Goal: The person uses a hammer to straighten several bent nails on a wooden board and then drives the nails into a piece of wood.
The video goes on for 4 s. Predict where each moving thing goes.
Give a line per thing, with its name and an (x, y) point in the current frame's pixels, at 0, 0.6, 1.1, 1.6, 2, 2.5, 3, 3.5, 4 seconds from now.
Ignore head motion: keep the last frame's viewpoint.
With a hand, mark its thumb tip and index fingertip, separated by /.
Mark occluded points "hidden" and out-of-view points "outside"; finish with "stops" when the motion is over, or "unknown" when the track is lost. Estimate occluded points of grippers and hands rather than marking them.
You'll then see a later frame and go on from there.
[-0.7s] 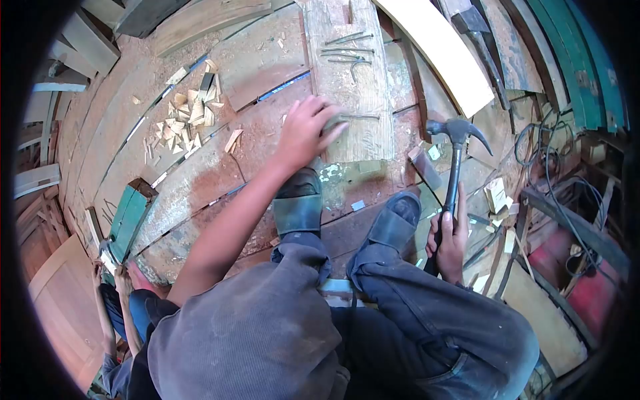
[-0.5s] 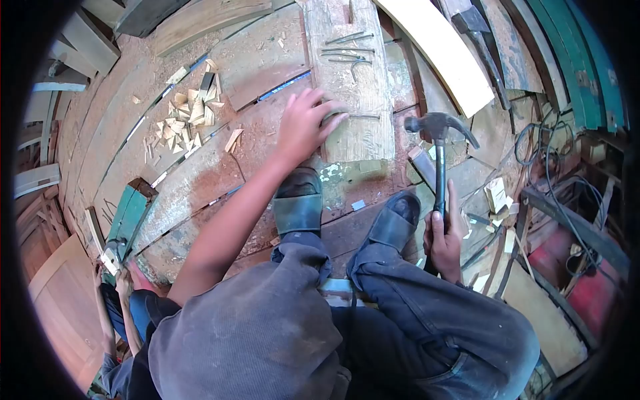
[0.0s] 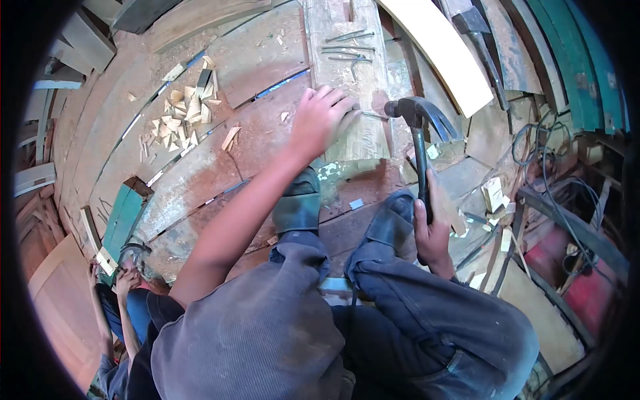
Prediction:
claw hammer with black handle: (420, 152) (419, 149) (410, 146) (422, 149) (413, 143) (412, 144) (415, 144) (436, 143) (447, 152)
right hand: (418, 202)/(429, 172) (415, 197)/(425, 169) (407, 198)/(417, 170) (416, 195)/(429, 168) (409, 193)/(419, 164) (407, 198)/(417, 167) (406, 197)/(414, 170) (425, 193)/(439, 166) (433, 193)/(449, 168)

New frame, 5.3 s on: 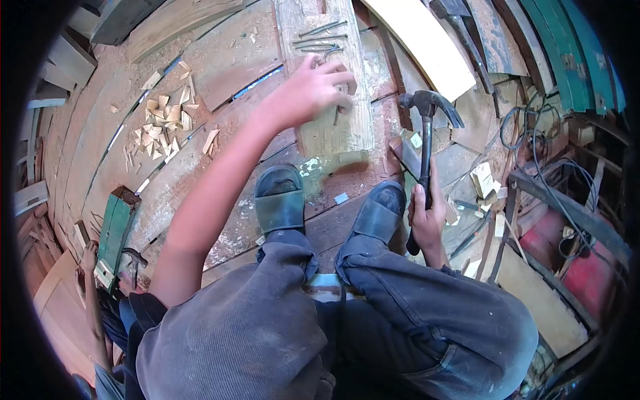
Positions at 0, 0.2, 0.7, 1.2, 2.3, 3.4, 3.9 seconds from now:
claw hammer with black handle: (426, 148) (427, 148) (429, 150) (417, 154) (379, 155) stops
long steel nail: (337, 111) (321, 104) (320, 109) (337, 132) (311, 117) (315, 125) (314, 125)
left hand: (328, 102)/(347, 104) (323, 94)/(325, 84) (314, 122)/(306, 107) (326, 136)/(326, 127) (295, 133)/(293, 120) stops
right hand: (417, 187)/(431, 160) (418, 187)/(431, 160) (421, 188)/(433, 162) (410, 193)/(422, 166) (382, 204)/(389, 175) stops

